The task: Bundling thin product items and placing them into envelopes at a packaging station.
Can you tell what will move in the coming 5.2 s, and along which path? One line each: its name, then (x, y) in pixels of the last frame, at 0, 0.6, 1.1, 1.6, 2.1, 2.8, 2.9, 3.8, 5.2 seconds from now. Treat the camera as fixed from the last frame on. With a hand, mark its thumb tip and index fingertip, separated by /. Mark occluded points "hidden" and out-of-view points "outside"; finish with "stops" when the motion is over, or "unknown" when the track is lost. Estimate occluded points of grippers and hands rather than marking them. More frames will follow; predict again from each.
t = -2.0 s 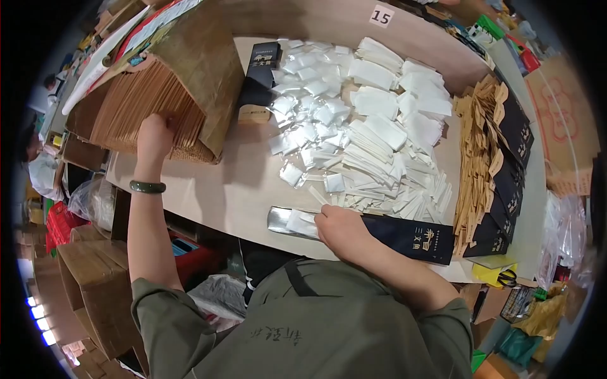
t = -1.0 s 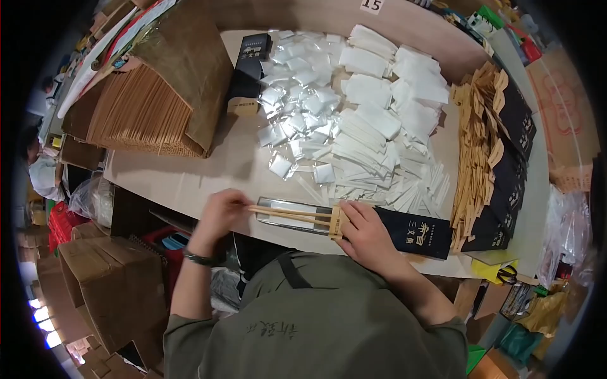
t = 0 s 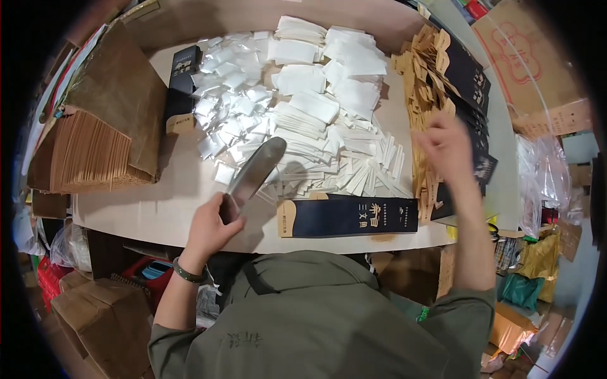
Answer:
shiny metal scoop: (256, 172) (283, 198) (270, 218) (265, 218) (263, 222) (268, 221) (268, 223) (232, 217) (254, 177)
navy envelope with tan flap: (349, 217) (370, 214) (371, 214) (377, 214) (338, 216) (338, 216) (338, 216) (338, 216) hidden
left hand: (243, 224)/(231, 211) (266, 234)/(256, 214) (244, 249)/(244, 211) (238, 247)/(240, 209) (244, 212)/(238, 179) (248, 217)/(240, 210) (251, 219)/(238, 206) (105, 157)/(107, 152) (247, 224)/(234, 212)
right hand: (401, 151)/(411, 159) (308, 220)/(322, 218) (304, 213)/(312, 211) (303, 212)/(310, 211) (347, 183)/(351, 182) (331, 111)/(333, 109) (330, 111)/(334, 111) (255, 226)/(256, 218) (403, 155)/(412, 155)

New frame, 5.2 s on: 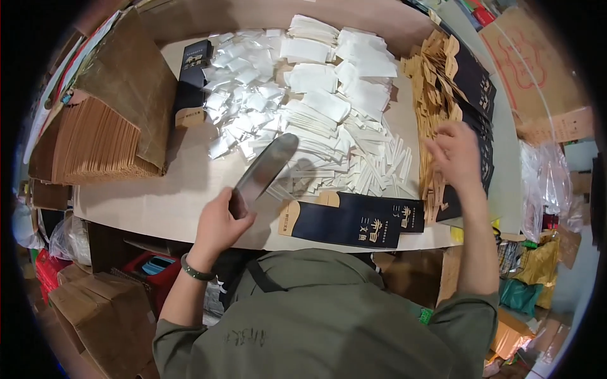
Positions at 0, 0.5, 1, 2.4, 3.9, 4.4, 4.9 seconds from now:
shiny metal scoop: (263, 173) (332, 218) (291, 191) (244, 223) stops
navy envelope with tan flap: (341, 225) (371, 220) (373, 216) (356, 219) (356, 219) (356, 217) (356, 228)
pair of wooden chopsticks: hidden hidden hidden hidden hidden (128, 170) (276, 218)
left hand: (254, 220)/(242, 207) (310, 263)/(307, 237) (274, 231)/(263, 211) (248, 153)/(258, 137) (124, 143)/(122, 141) (132, 209)/(138, 211) (263, 214)/(264, 207)
right hand: (412, 157)/(421, 157) (325, 241)/(319, 216) (315, 223)/(327, 212) (368, 186)/(375, 187) (272, 229)/(274, 222) (300, 238)/(303, 220) (300, 240)/(301, 221)

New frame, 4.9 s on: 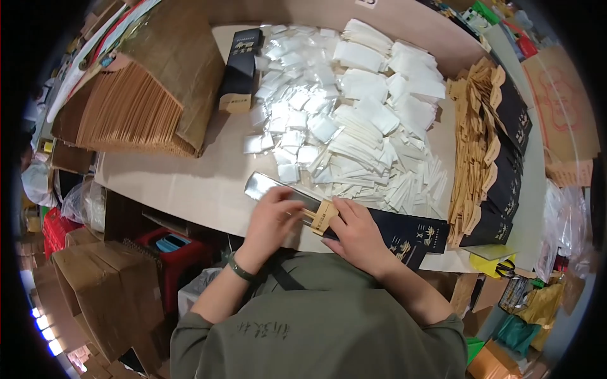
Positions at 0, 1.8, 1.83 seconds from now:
left hand: (296, 213)/(298, 206) (291, 194)/(285, 164) (289, 186)/(283, 159)
right hand: (328, 244)/(333, 226) (318, 175)/(314, 166) (317, 169)/(311, 159)

